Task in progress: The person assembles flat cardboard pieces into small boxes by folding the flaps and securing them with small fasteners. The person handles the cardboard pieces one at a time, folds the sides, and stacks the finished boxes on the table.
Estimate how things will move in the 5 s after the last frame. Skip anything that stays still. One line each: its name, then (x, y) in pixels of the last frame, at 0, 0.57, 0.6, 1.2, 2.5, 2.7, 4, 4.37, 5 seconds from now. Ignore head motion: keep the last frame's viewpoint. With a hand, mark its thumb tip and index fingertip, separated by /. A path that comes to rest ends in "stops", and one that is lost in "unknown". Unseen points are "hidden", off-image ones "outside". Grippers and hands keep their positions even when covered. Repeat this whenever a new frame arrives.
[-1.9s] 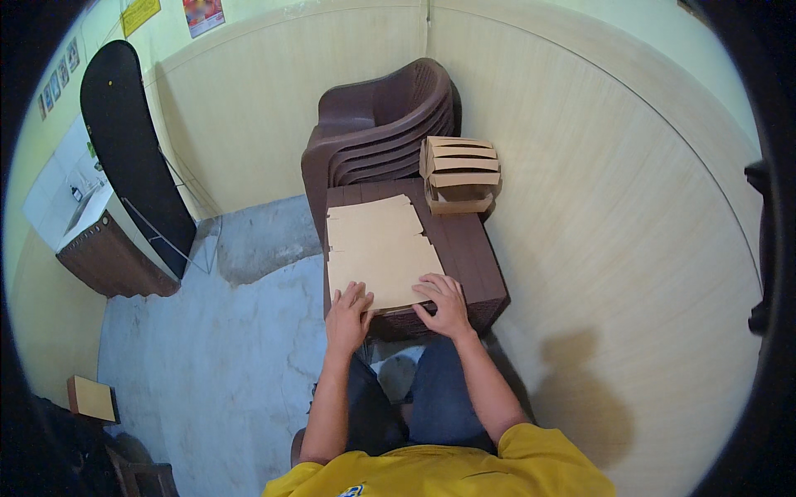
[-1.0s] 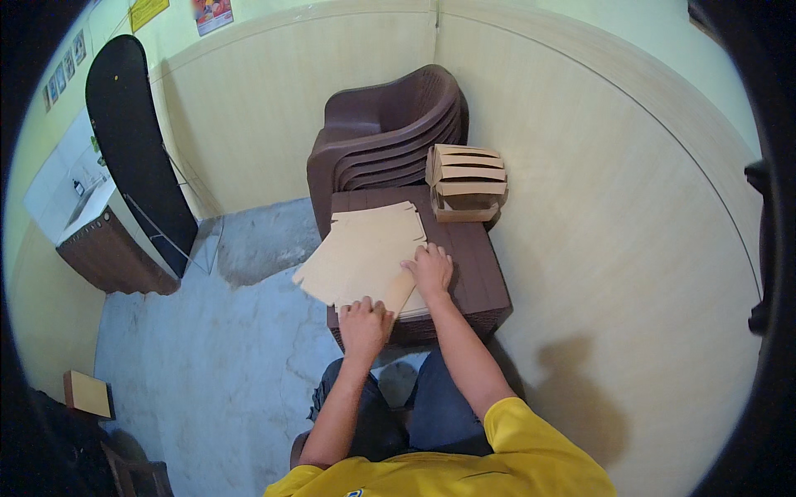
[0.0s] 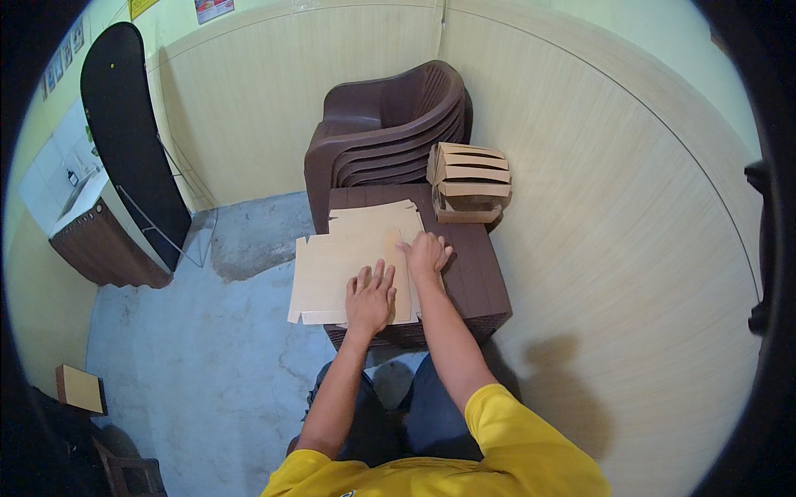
flat die-cut cardboard box blank: (351, 278) (350, 282) (351, 282) (358, 276) (360, 272) (361, 265) (366, 274) (367, 277) (359, 293)
left hand: (393, 290)/(390, 267) (389, 288)/(384, 263) (388, 287)/(382, 261) (405, 296)/(392, 271) (408, 300)/(395, 273) (390, 305)/(390, 282) (413, 296)/(421, 287) (413, 296)/(423, 288) (389, 275)/(383, 253)
right hand: (400, 248)/(417, 244) (413, 303)/(422, 293) (415, 307)/(420, 296) (423, 313)/(423, 299) (446, 285)/(451, 269) (449, 275)/(453, 268) (430, 284)/(444, 285) (436, 288)/(446, 287) (444, 289)/(450, 284)

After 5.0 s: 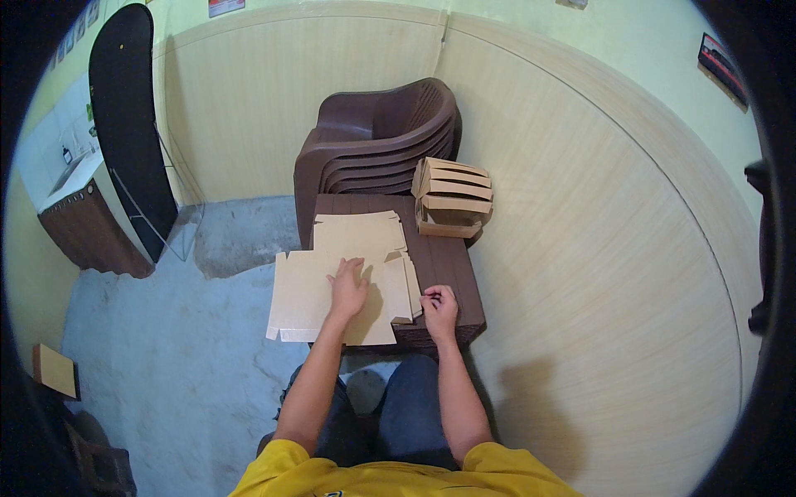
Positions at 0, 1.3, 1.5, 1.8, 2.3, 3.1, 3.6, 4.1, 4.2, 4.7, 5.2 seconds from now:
flat die-cut cardboard box blank: (338, 296) (323, 306) (329, 311) (336, 317) (338, 317) (340, 316) (340, 317) (339, 317) (339, 317) (342, 302) (349, 291)
left hand: (368, 281)/(365, 259) (364, 300)/(356, 284) (366, 297)/(373, 275) (366, 295)/(369, 273) (367, 295)/(368, 271) (367, 293)/(364, 269) (363, 291)/(354, 270) (385, 304)/(356, 277) (388, 305)/(358, 278) (364, 294)/(353, 273) (373, 294)/(362, 263)
right hand: (421, 298)/(427, 294) (389, 278)/(406, 269) (386, 273)/(404, 268) (377, 296)/(394, 291) (380, 275)/(395, 280) (377, 279)/(396, 281) (372, 275)/(397, 269) (372, 282)/(390, 249) (382, 280)/(404, 247) (407, 286)/(415, 275) (406, 292)/(402, 270)

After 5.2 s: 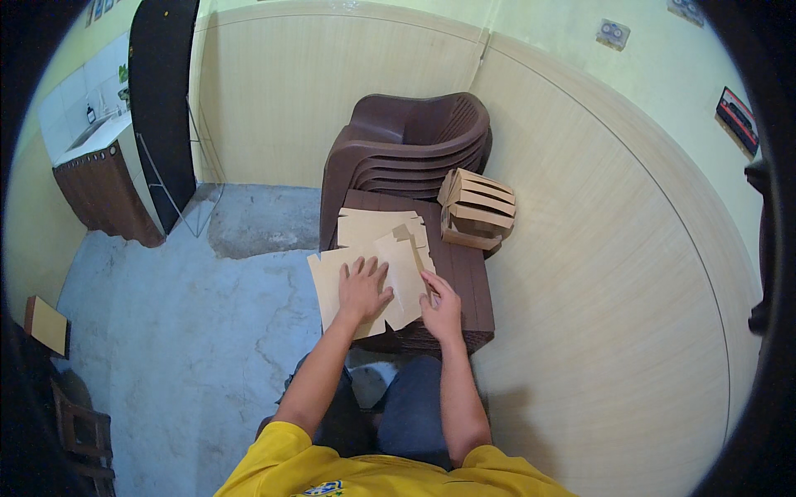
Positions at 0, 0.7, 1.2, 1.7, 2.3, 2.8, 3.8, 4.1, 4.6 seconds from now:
flat die-cut cardboard box blank: (369, 285) (365, 286) (356, 283) (359, 287) (362, 290) (361, 290) (373, 283) (375, 277) (387, 275)
left hand: (391, 292)/(384, 260) (387, 286)/(384, 234) (370, 276)/(371, 262) (347, 252)/(351, 233) (375, 277)/(376, 256) (374, 276)/(374, 256) (399, 279)/(401, 263) (353, 280)/(337, 260) (346, 297)/(321, 288)
right hand: (426, 293)/(425, 271) (412, 300)/(408, 282) (369, 316)/(374, 288) (362, 339)/(365, 299) (387, 275)/(396, 275) (388, 305)/(399, 307) (406, 293)/(411, 273) (424, 293)/(434, 273) (392, 305)/(388, 283)

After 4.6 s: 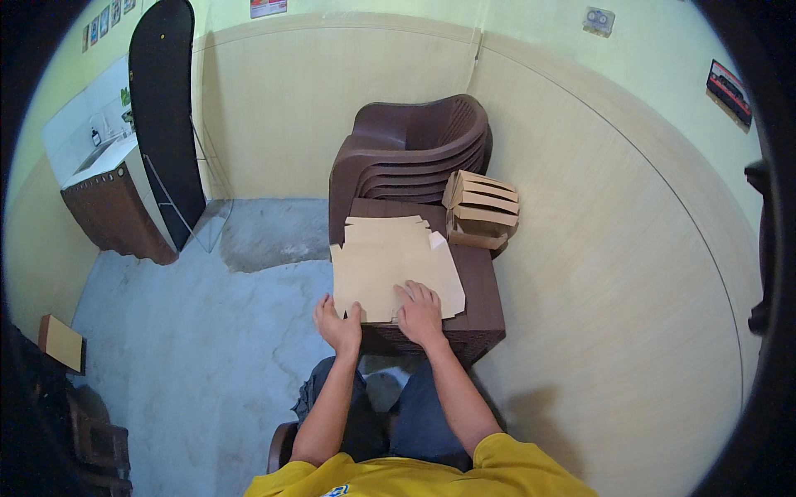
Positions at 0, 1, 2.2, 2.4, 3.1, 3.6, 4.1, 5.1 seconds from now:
flat die-cut cardboard box blank: (396, 280) (428, 301) (395, 301) (394, 305) (395, 323) (396, 326) (397, 326) (398, 303)
left hand: (356, 304)/(331, 295) (385, 319)/(395, 306) (365, 292)/(362, 280) (361, 292)/(360, 283) (353, 304)/(360, 300) (369, 305)/(366, 296) (367, 304)/(365, 295) (377, 285)/(369, 276)
right hand: (402, 309)/(397, 287) (480, 277)/(479, 269) (422, 292)/(431, 265) (423, 292)/(425, 280) (432, 289)/(423, 284) (370, 315)/(377, 289) (429, 296)/(430, 286) (485, 286)/(485, 274)

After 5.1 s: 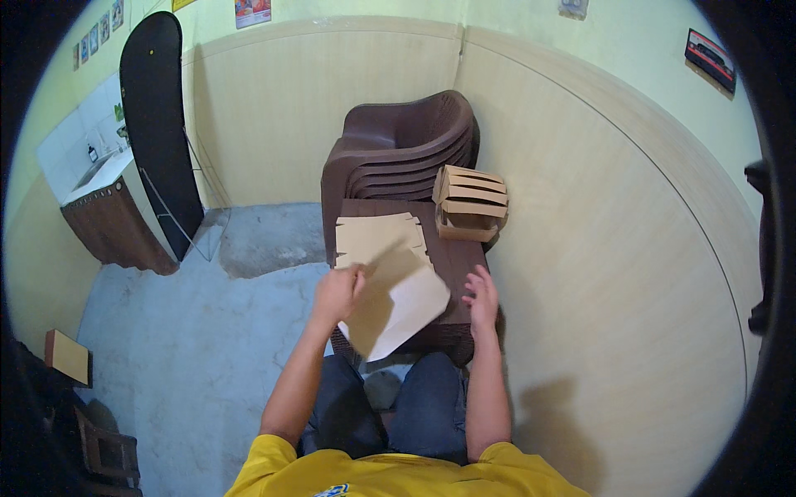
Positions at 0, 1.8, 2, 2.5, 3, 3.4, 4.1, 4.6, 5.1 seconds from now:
flat die-cut cardboard box blank: (389, 299) (365, 295) (365, 295) (369, 289) stops
left hand: (367, 282)/(360, 274) (393, 285)/(382, 259) (388, 283)/(377, 260) (391, 278)/(387, 258) (388, 271)/(385, 261) (391, 277)/(388, 274) (386, 277)/(382, 264) (384, 276)/(384, 269) (394, 275)/(385, 265)
right hand: (476, 278)/(477, 267) (396, 282)/(395, 268) (396, 282)/(398, 268) (398, 281)/(418, 275) (396, 287)/(398, 284) (400, 285)/(406, 282) (392, 272)/(411, 275) (412, 295)/(424, 293) (415, 298)/(420, 288)

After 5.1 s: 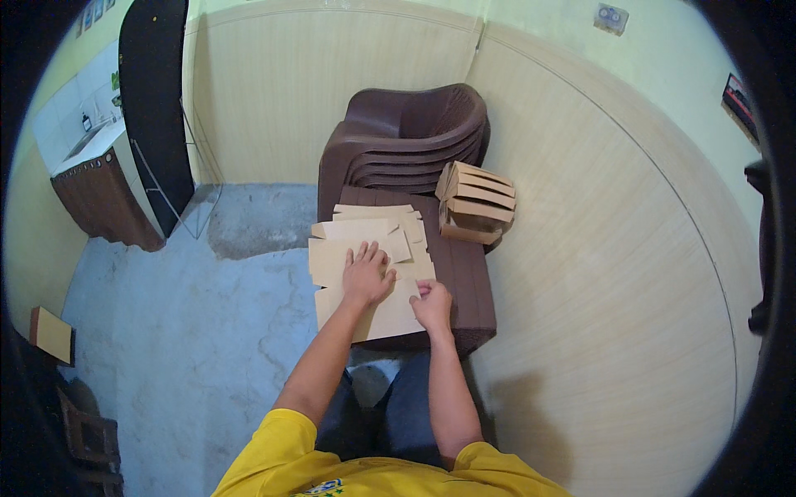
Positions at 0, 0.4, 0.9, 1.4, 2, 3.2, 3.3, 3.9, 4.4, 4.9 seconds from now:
flat die-cut cardboard box blank: (364, 281) (369, 264) (365, 264) stops
right hand: (412, 297)/(417, 287) (403, 286)/(406, 277) (409, 298)/(418, 297) (403, 274)/(416, 277) (405, 271)/(417, 276) (419, 303)/(434, 305) (419, 301)/(432, 303) (416, 301)/(433, 291) (420, 295)/(420, 293) (419, 298)/(426, 295)

